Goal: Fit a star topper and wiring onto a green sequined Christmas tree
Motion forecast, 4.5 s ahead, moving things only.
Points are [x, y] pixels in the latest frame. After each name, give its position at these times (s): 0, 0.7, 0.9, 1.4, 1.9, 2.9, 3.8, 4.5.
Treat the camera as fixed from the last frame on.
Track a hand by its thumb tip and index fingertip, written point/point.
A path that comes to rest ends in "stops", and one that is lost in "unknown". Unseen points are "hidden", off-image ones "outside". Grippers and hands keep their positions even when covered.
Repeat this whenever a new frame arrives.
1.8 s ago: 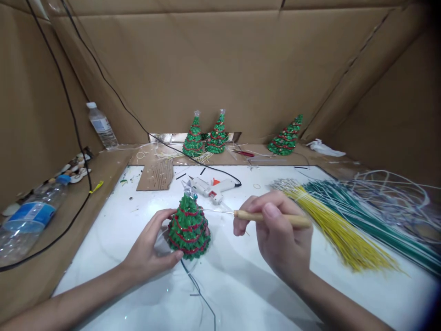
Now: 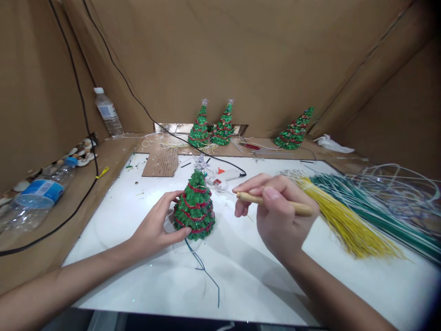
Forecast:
wooden-handled awl: [264, 201] [264, 203] [264, 205] [265, 221] [264, 217] stops
right hand: [258, 187]/[255, 202] [260, 189]/[254, 203] [260, 190]/[254, 205] [256, 209]/[245, 212] [258, 211]/[249, 213] [254, 216]/[245, 216] stops

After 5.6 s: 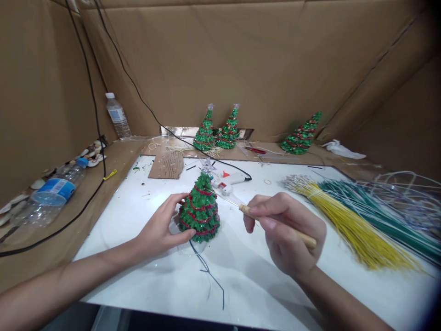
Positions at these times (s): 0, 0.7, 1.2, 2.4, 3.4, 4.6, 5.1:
wooden-handled awl: [268, 222] [285, 219] [273, 220] [272, 219] [269, 217] [281, 218] [277, 182]
right hand: [261, 217]/[251, 217] [276, 216]/[270, 213] [265, 215]/[259, 215] [263, 213]/[259, 214] [261, 211]/[255, 212] [276, 209]/[272, 212] [263, 175]/[259, 171]

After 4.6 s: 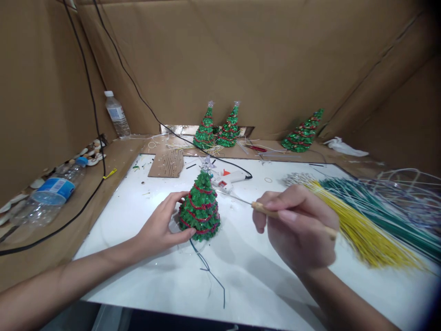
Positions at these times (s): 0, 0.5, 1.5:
green sequined Christmas tree with star topper: [200, 207] [201, 207] [188, 216]
wooden-handled awl: [283, 216] [278, 180] hidden
left hand: [193, 228]/[190, 196] [188, 221]/[190, 196] [189, 230]/[182, 188]
right hand: [278, 208]/[273, 211] [264, 172]/[260, 169] [261, 181]/[264, 192]

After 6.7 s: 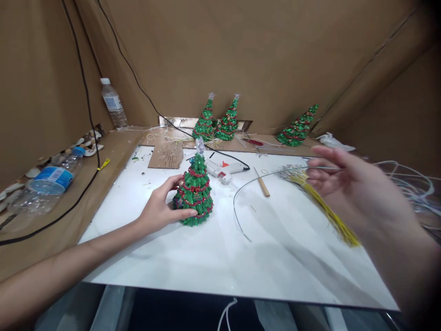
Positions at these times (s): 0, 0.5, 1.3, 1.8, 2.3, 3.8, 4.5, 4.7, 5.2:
thin green wire: [258, 177] [266, 215] [223, 225] [228, 214] [226, 203] [200, 210] [195, 212] [195, 213] [201, 200]
left hand: [196, 211]/[187, 178] [197, 214]/[188, 179] [196, 214]/[188, 180] [196, 214]/[188, 180] [197, 225]/[192, 197] [188, 212]/[194, 211] [187, 212]/[191, 214] [189, 213]/[191, 215] [187, 213]/[186, 194]
right hand: [334, 148]/[320, 150] [312, 224]/[309, 214] [233, 217]/[232, 226] [237, 210]/[231, 215] [234, 203]/[230, 208] [207, 208]/[204, 212] [202, 212]/[199, 213] [201, 212]/[199, 216] [209, 201]/[205, 205]

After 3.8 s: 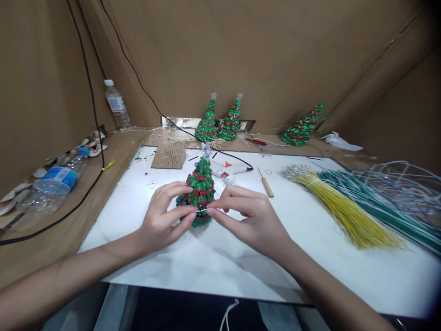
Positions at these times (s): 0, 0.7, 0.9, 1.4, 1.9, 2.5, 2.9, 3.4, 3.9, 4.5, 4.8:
thin green wire: [203, 210] [199, 212] [198, 213] [204, 200] [212, 180] hidden hidden hidden hidden hidden hidden
left hand: [191, 212]/[197, 211] [190, 212]/[194, 214] [192, 213]/[194, 215] [190, 213]/[189, 194] [199, 215]/[188, 175] [198, 215]/[190, 178] stops
right hand: [210, 208]/[207, 212] [205, 212]/[202, 213] [204, 212]/[202, 216] [212, 201]/[208, 205] [220, 185]/[215, 189] [214, 184]/[209, 187] [211, 183]/[207, 187] stops

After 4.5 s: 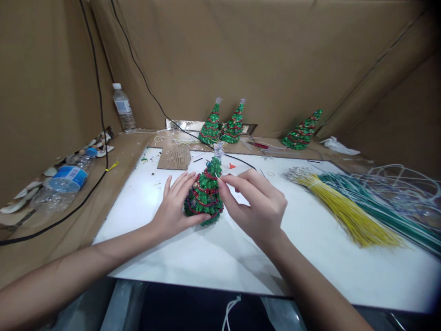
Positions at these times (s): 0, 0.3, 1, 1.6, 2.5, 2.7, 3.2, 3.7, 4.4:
right hand: [224, 182]/[221, 184] [223, 181]/[220, 183] [223, 180]/[221, 183] [220, 178]/[218, 182] [220, 176]/[216, 175] [219, 174]/[217, 179] [218, 175]/[216, 180] [219, 174]/[216, 176] [220, 175]/[217, 176]

